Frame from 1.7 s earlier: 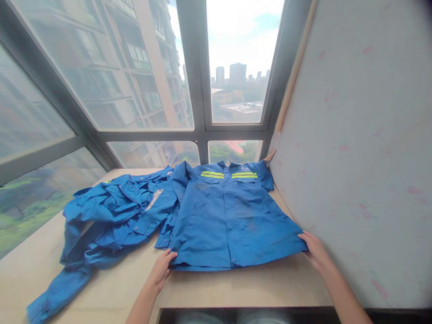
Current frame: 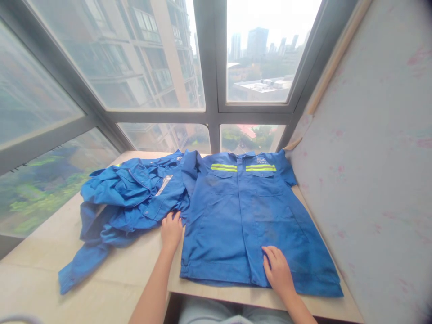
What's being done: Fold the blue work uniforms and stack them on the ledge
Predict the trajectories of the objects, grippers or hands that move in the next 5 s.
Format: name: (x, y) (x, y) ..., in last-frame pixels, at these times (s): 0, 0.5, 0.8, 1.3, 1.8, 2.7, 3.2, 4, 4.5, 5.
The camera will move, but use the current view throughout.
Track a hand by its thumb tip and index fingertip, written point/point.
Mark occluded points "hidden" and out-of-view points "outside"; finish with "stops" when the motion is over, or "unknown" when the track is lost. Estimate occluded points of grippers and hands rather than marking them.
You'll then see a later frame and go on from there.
blue work jacket with yellow reflective stripes: (243, 218) (242, 215) (241, 211) (243, 209) (241, 215) (239, 214) (236, 208) (237, 200) (238, 212) (239, 215)
left hand: (180, 220)/(182, 215) (194, 192)/(192, 194) (176, 178)/(174, 176) (126, 149)/(124, 144) (186, 198)/(185, 192) (164, 177)/(162, 175) (143, 153)/(137, 149) (213, 198)/(222, 191) (224, 215)/(226, 216) unknown
right hand: (267, 257)/(261, 249) (270, 260)/(262, 249) (272, 260)/(264, 249) (271, 260)/(265, 250) (269, 261)/(261, 250) (239, 206)/(236, 204) stops

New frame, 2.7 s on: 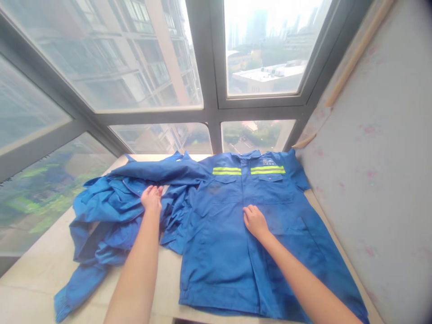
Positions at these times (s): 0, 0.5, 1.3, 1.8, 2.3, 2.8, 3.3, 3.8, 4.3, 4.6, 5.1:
blue work jacket with yellow reflective stripes: (246, 225) (243, 217) (245, 214) (246, 225) (247, 225) (247, 225) (249, 227) (249, 219) (251, 213) (246, 214) (249, 223)
left hand: (162, 185)/(160, 183) (137, 160)/(130, 155) (217, 213)/(227, 204) (231, 230)/(232, 231) unknown
right hand: (246, 214)/(243, 212) (248, 215)/(243, 211) (248, 214)/(243, 212) (247, 212)/(244, 212) (249, 212)/(244, 211) (250, 213)/(243, 210) (250, 212)/(244, 210) (222, 169)/(221, 169) (215, 157)/(217, 160) (220, 166)/(221, 165) (250, 243)/(251, 236)

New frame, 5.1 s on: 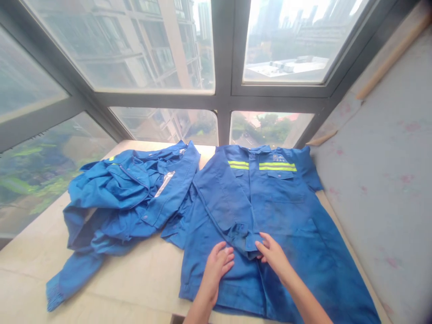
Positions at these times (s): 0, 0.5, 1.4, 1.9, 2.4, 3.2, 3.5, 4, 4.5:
blue work jacket with yellow reflective stripes: (254, 221) (254, 226) (256, 227) (258, 228) (257, 228) (259, 231) (262, 229) (256, 226) (253, 224)
left hand: (226, 250)/(224, 243) (240, 237)/(238, 232) (240, 241)/(242, 236) (235, 263)/(240, 259) (242, 268)/(250, 247) (230, 249)/(232, 245) (220, 265)/(210, 247) (197, 279)/(186, 259) (220, 256)/(223, 239)
right hand: (257, 243)/(257, 235) (267, 247)/(261, 234) (265, 242)/(257, 235) (258, 248)/(251, 246) (267, 239)/(264, 232) (248, 244)/(244, 239) (234, 270)/(234, 265) (238, 302)/(228, 294) (270, 268)/(261, 252)

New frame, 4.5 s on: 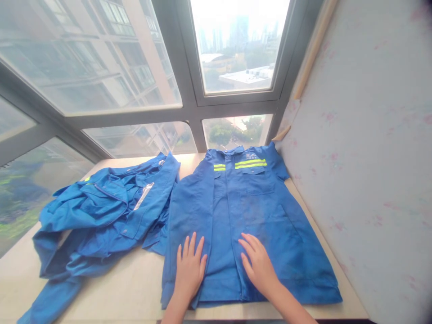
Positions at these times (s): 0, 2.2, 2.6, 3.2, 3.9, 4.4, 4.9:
left hand: (201, 255)/(204, 238) (242, 219)/(243, 206) (242, 219)/(243, 206) (234, 209)/(225, 203) (238, 213)/(234, 208) (248, 235)/(244, 224) (255, 238)/(248, 233)
right hand: (245, 256)/(238, 243) (276, 167)/(280, 165) (279, 143)/(278, 144) (266, 229)/(262, 229) (278, 167)/(277, 170) (275, 178)/(272, 179) (284, 183)/(276, 185)

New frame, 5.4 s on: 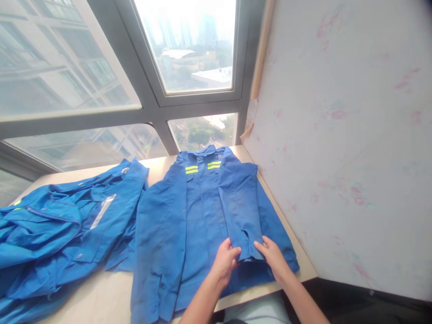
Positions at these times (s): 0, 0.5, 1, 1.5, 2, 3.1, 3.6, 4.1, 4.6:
left hand: (245, 251)/(244, 237) (273, 266)/(263, 260) (266, 281)/(265, 281) (269, 299)/(272, 271) (254, 247)/(250, 241) (277, 275)/(280, 258) (279, 293)/(275, 265) (282, 282)/(279, 259) (268, 281)/(272, 263)
right hand: (254, 241)/(252, 239) (283, 245)/(284, 242) (284, 248)/(283, 238) (273, 269)/(264, 252) (286, 245)/(284, 235) (286, 252)/(280, 248) (279, 253)/(276, 253) stops

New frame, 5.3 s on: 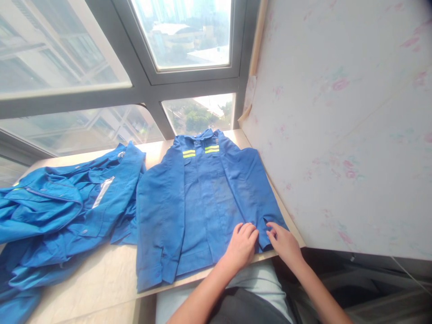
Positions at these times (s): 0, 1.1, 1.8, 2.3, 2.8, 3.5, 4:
blue work jacket with yellow reflective stripes: (204, 202) (205, 202) (204, 195) (204, 192) (204, 188) (208, 189) (209, 192)
left hand: (253, 244)/(260, 234) (271, 257)/(270, 240) (227, 159)/(225, 153) (226, 135)/(225, 136) unknown
right hand: (269, 232)/(266, 227) (273, 225)/(270, 227) (254, 161)/(249, 155) (250, 154)/(246, 150) (238, 154)/(236, 149) (219, 142)/(220, 144) (207, 133)/(208, 132)

